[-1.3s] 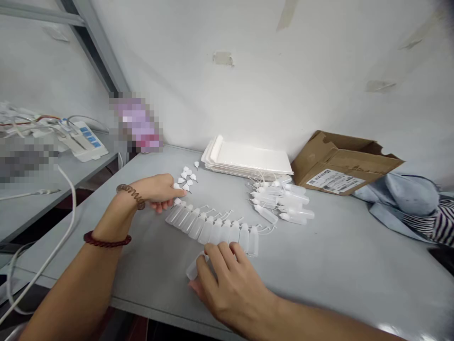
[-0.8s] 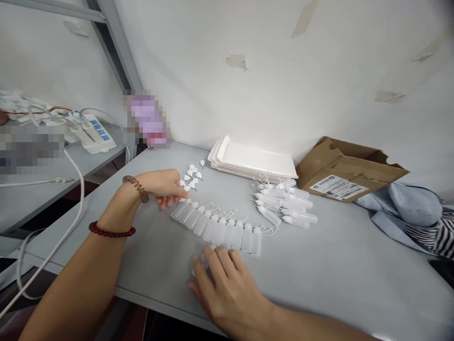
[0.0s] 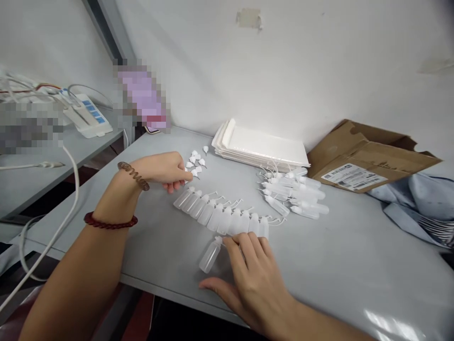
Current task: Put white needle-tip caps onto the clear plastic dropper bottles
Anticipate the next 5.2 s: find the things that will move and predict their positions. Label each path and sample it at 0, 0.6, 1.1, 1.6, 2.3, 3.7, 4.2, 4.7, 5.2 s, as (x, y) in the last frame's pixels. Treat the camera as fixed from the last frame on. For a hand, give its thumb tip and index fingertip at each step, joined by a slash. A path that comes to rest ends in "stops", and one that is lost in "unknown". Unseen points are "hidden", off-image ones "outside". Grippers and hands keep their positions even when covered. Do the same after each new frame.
clear plastic dropper bottle: (210, 255) (216, 269) (241, 286) (295, 213) (285, 210) (287, 222) (292, 224) (288, 227) (284, 231)
white needle-tip cap: hidden (201, 166) (231, 176) (263, 209) (264, 210) (270, 222) (276, 223) (282, 219) (275, 220)
left hand: (192, 182)/(182, 187) (202, 165)/(188, 178) (235, 181)/(223, 192) (260, 209)/(251, 217) (266, 211)/(254, 217) (267, 226)/(266, 233) (275, 228)/(279, 227) (278, 223)/(294, 219) (284, 221)/(276, 228)
right hand: (202, 278)/(222, 247) (214, 279)/(221, 249) (251, 290)/(238, 272) (307, 224)/(286, 199) (302, 207)/(282, 202) (302, 220)/(290, 227) (298, 206)/(302, 246) (288, 210)/(294, 245) (287, 222)/(288, 251)

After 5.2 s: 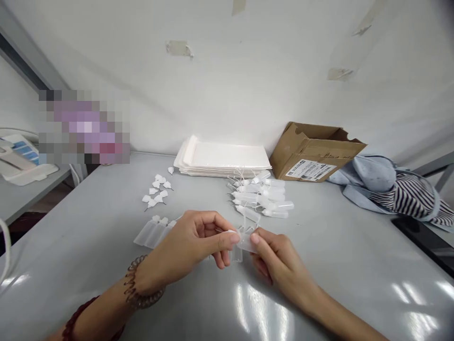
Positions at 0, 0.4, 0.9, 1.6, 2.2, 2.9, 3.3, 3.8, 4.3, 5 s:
clear plastic dropper bottle: (248, 243) (248, 249) (251, 260) (247, 262) (255, 266) (249, 267) (265, 269) (268, 179) (277, 183) (276, 184)
white needle-tip cap: (235, 237) (234, 239) (236, 246) (236, 251) (237, 251) (238, 259) (244, 259) (253, 175) (262, 179) hidden
left hand: (242, 236)/(238, 245) (243, 241)/(239, 248) (239, 255)/(247, 246) (242, 248)/(236, 255) (239, 254)/(241, 259) (243, 251)/(224, 285) (244, 266)/(237, 274) (184, 180)/(176, 173) (165, 189)/(162, 194) (172, 194)/(168, 196)
right hand: (248, 235)/(256, 263) (241, 251)/(244, 263) (250, 239)/(258, 278) (245, 251)/(263, 284) (250, 250)/(262, 285) (243, 263)/(258, 289) (255, 246)/(277, 285) (261, 175)/(255, 171) (272, 184)/(263, 179) (236, 255)/(235, 231)

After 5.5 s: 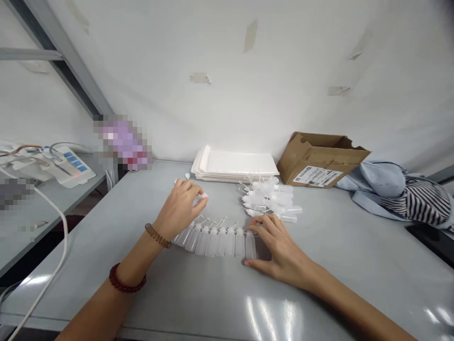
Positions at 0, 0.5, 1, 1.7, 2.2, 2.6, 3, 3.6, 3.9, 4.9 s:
clear plastic dropper bottle: (250, 247) (259, 241) (259, 241) (269, 240) (272, 228) (265, 231) (266, 240) (263, 242) (268, 242) (265, 247)
white needle-tip cap: (204, 196) (230, 214) (231, 215) (244, 233) (250, 233) (248, 230) (252, 235) (250, 235) (253, 238) (251, 242)
left hand: (206, 197)/(204, 199) (229, 218)/(228, 218) (230, 218)/(230, 220) (243, 236)/(244, 236) (246, 237)/(251, 240) (248, 235)/(250, 234) (242, 236)/(256, 238) (251, 237)/(255, 237) (251, 246)/(257, 233) (252, 235)/(236, 259)
right hand: (247, 261)/(246, 234) (259, 253)/(255, 225) (260, 253)/(252, 220) (273, 253)/(251, 223) (282, 216)/(255, 233) (271, 225)/(255, 236) (262, 226)/(276, 261) (263, 233)/(272, 264) (262, 229)/(281, 267) (261, 249)/(269, 264)

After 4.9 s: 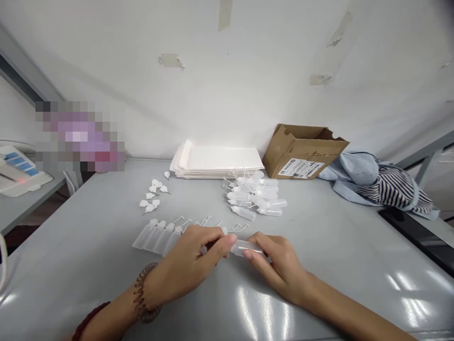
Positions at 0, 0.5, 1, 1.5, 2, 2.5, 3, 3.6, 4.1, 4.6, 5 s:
clear plastic dropper bottle: (248, 249) (257, 244) (274, 188) (284, 188) (292, 199) stops
clear plastic dropper bottle: (224, 246) (224, 246) (224, 246) (224, 246) (224, 246) (226, 246) (240, 249) (242, 234) (247, 241) (246, 239) (245, 248)
white needle-tip cap: (233, 245) (238, 240) (264, 181) (272, 184) (283, 200) stops
white needle-tip cap: hidden hidden hidden (158, 205) (184, 201) (208, 216) (222, 230) (223, 234) (228, 246) (227, 241) (229, 248)
left hand: (235, 237)/(218, 265) (233, 244)/(240, 236) (164, 186)/(163, 188) (163, 201)/(150, 214) (187, 202)/(183, 204) (214, 218)/(207, 221) (225, 231)/(232, 234) (230, 243)/(226, 239) (226, 251)/(230, 252) (236, 246)/(229, 247) (230, 251)/(233, 249)
right hand: (244, 251)/(254, 265) (256, 236)/(269, 263) (280, 189)/(273, 189) (291, 186)/(281, 181) (216, 279)/(219, 229) (222, 262)/(220, 230) (242, 272)/(224, 224) (249, 239)/(240, 246) (251, 222)/(264, 268) (245, 242)/(239, 234) (243, 242)/(252, 263)

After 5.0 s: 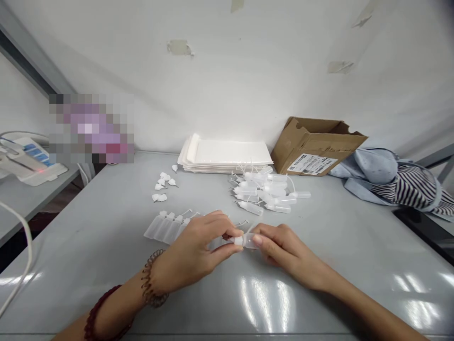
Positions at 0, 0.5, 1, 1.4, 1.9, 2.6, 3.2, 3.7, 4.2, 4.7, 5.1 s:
clear plastic dropper bottle: (253, 242) (254, 238) (254, 241) (253, 245) (253, 245) (261, 256) (291, 180) (285, 183) hidden hidden hidden
white needle-tip cap: (238, 241) (240, 233) (240, 233) (238, 237) (237, 240) (248, 254) (279, 174) (274, 179) hidden hidden hidden
left hand: (239, 244)/(241, 242) (242, 236)/(248, 243) (240, 236)/(245, 222) (239, 239)/(243, 242) (238, 233)/(225, 254) (249, 262)/(240, 258) (209, 203)/(207, 204) (160, 174)/(158, 177) (169, 194)/(164, 196) (166, 198)/(163, 200) (168, 200)/(167, 202)
right hand: (252, 236)/(260, 257) (252, 225)/(253, 255) (253, 232)/(259, 260) (253, 233)/(257, 263) (249, 256)/(248, 239) (251, 239)/(268, 269) (294, 184)/(285, 173) (285, 188)/(275, 180) (240, 239)/(232, 228) (218, 251)/(218, 218) (229, 249)/(222, 222)

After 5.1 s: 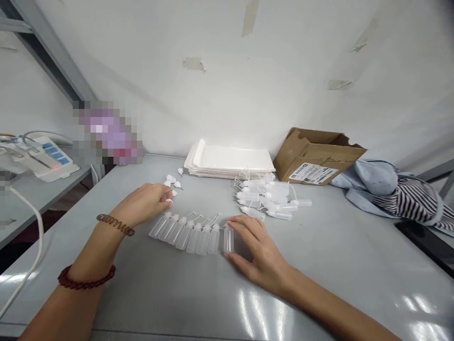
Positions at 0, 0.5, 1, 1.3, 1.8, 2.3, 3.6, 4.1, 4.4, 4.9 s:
clear plastic dropper bottle: (228, 240) (241, 240) (240, 247) (244, 244) (244, 242) (245, 238) (245, 250) (247, 251) (246, 255) (243, 259)
white needle-tip cap: (170, 201) (211, 201) (234, 219) (237, 217) (236, 220) (235, 215) (239, 228) (244, 230) (238, 233) (239, 240)
left hand: (173, 201)/(172, 203) (216, 203)/(213, 202) (236, 222)/(239, 217) (237, 218)/(241, 214) (237, 220)/(235, 220) (237, 215)/(232, 217) (247, 232)/(250, 235) (246, 232)/(252, 231) (246, 239)/(254, 235) (248, 246)/(262, 242)
right hand: (231, 252)/(226, 225) (245, 255)/(240, 226) (244, 264)/(240, 229) (248, 259)/(242, 226) (255, 254)/(243, 239) (256, 245)/(245, 230) (250, 261)/(262, 252) (252, 262)/(262, 253) (252, 262)/(262, 253) (247, 274)/(259, 259)

